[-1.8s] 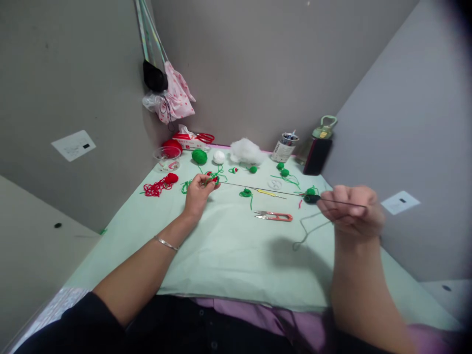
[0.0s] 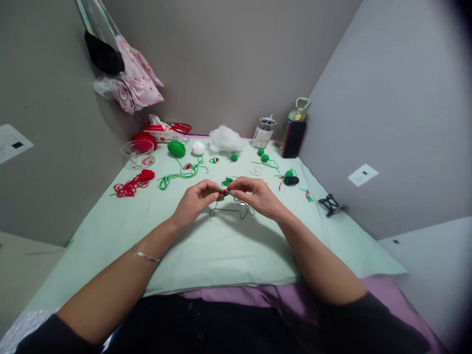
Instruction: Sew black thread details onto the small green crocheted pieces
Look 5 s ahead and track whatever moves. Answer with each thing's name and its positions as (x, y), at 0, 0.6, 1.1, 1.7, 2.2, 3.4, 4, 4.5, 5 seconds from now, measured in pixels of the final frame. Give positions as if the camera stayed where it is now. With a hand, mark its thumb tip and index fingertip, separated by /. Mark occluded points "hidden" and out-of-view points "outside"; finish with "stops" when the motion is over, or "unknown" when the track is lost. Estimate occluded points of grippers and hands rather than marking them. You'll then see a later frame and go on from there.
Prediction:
red and green crocheted watermelon slice: (223, 194) (222, 196) (217, 189) (218, 186) (198, 172) (223, 191) (217, 186) (218, 190) (211, 183)
black thread with needle: (235, 209) (231, 211) (237, 206) (220, 197) (217, 212) (231, 224) stops
left hand: (223, 194)/(222, 192) (222, 195)/(219, 194) (215, 188)/(212, 188) (215, 187)/(212, 184) (199, 175)/(195, 175) (223, 191)/(222, 189) (219, 188)/(213, 187) (221, 189)/(218, 189) (212, 182)/(208, 180)
right hand: (231, 193)/(229, 195) (234, 196)/(232, 199) (233, 190)/(234, 194) (212, 206)/(211, 207) (224, 235)/(224, 237) (226, 189)/(226, 195) (222, 195)/(222, 198) (225, 197)/(226, 200) (237, 182)/(231, 172)

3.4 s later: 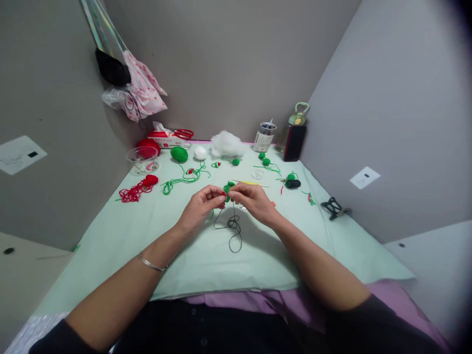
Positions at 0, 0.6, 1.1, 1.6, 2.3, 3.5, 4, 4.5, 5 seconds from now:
red and green crocheted watermelon slice: (225, 196) (219, 190) (220, 195) (213, 188) (215, 190) (225, 200) (221, 198) (217, 192) (214, 190)
left hand: (225, 196)/(224, 194) (221, 193)/(215, 191) (223, 194)/(220, 194) (214, 187)/(211, 185) (217, 189)/(214, 188) (229, 203)/(227, 200) (224, 199)/(224, 197) (221, 196)/(217, 192) (219, 192)/(213, 189)
right hand: (228, 194)/(228, 199) (224, 199)/(224, 203) (227, 201)/(228, 204) (238, 186)/(232, 177) (232, 200)/(221, 187) (230, 193)/(228, 196) (229, 200)/(228, 196) (227, 204)/(223, 193) (225, 207)/(224, 202)

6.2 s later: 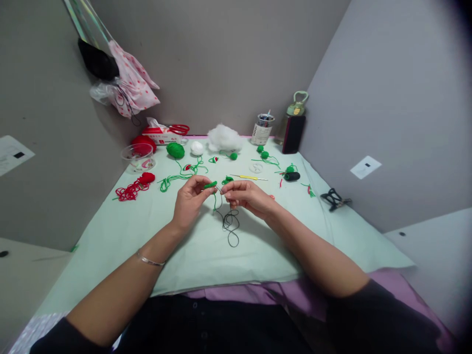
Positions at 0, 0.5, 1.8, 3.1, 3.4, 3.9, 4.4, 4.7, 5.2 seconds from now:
red and green crocheted watermelon slice: (211, 186) (211, 185) (220, 186) (220, 194) (220, 193) (197, 179) (201, 177) (211, 184) (193, 178)
black thread with needle: (231, 224) (230, 224) (228, 221) (228, 222) (227, 221) (216, 211) (240, 191) (217, 196) (253, 178)
left hand: (216, 188)/(211, 184) (215, 187)/(212, 183) (219, 185)/(218, 185) (221, 192)/(219, 195) (221, 192)/(218, 194) (198, 176)/(191, 178) (203, 178)/(199, 179) (213, 185)/(209, 186) (196, 178)/(192, 179)
right hand: (225, 197)/(222, 193) (227, 197)/(220, 191) (225, 187)/(227, 185) (221, 196)/(216, 195) (223, 193)/(220, 197) (282, 147)/(280, 155) (280, 150)/(280, 157) (218, 195)/(218, 199) (291, 163)/(290, 168)

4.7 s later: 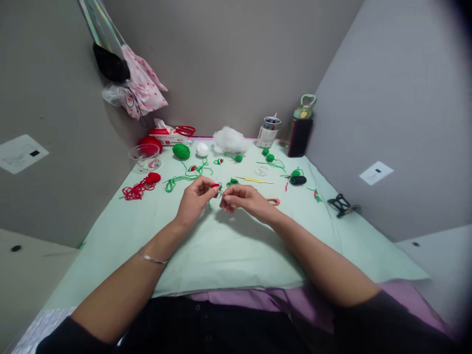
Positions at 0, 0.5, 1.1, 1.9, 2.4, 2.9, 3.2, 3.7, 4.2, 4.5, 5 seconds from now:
red and green crocheted watermelon slice: (217, 186) (199, 179) (215, 188) (225, 194) (227, 192) (226, 193) (228, 196) (228, 196) (228, 196) (228, 197) (231, 201)
black thread with needle: (223, 199) (261, 181) (244, 207) (238, 211) (242, 210) stops
left hand: (219, 187)/(214, 188) (202, 179)/(198, 180) (218, 187)/(215, 186) (227, 197)/(226, 193) (225, 192)/(227, 190) (225, 193)/(227, 191) (226, 195)/(229, 193) (227, 196)/(228, 194) (227, 196)/(228, 194) (227, 196)/(228, 195) (229, 200)/(231, 197)
right hand: (224, 197)/(224, 201) (301, 168)/(299, 173) (246, 184)/(246, 187) (232, 192)/(230, 194) (236, 187)/(236, 189) (240, 187)/(236, 191) (239, 191)/(236, 193) (240, 192)/(237, 194) (243, 191)/(239, 195) (242, 192)/(238, 196) (239, 197)/(238, 199)

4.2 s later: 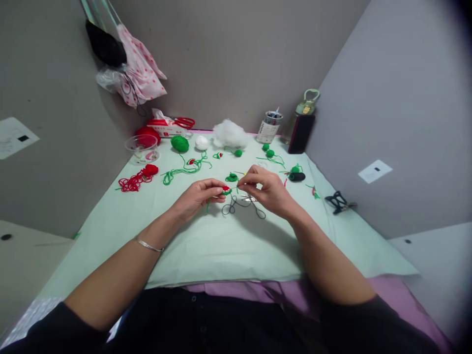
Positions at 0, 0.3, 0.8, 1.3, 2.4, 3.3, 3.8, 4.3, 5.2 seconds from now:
red and green crocheted watermelon slice: (227, 190) (227, 191) (230, 195) (230, 194) (213, 181) (220, 186) (215, 182) (211, 180) (222, 184)
black thread with needle: (240, 206) (240, 206) (243, 206) (242, 205) (225, 185) (221, 197) (252, 190) (244, 199) (234, 212)
left hand: (226, 190)/(227, 188) (226, 190)/(227, 189) (228, 193)/(230, 191) (228, 195)/(230, 191) (215, 181)/(209, 179) (220, 186)/(215, 184) (215, 183)/(210, 180) (212, 179)/(207, 178) (223, 186)/(216, 182)
right hand: (242, 185)/(238, 189) (241, 186)/(237, 190) (238, 191)/(237, 194) (235, 190)/(235, 190) (310, 144)/(304, 148) (224, 190)/(223, 191) (275, 199)/(276, 198) unknown

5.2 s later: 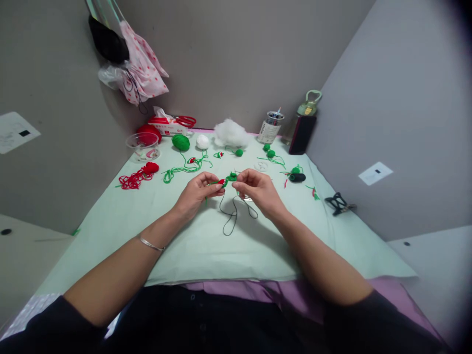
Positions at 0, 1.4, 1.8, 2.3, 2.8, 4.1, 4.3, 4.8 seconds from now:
black thread with needle: (234, 211) (226, 219) stops
orange thread snips: (246, 198) (257, 196) (248, 175) (234, 180) (231, 182) stops
right hand: (231, 183)/(238, 184) (260, 197)/(257, 195) (253, 176)/(247, 181) (239, 188)/(236, 182) (234, 188)/(233, 183) stops

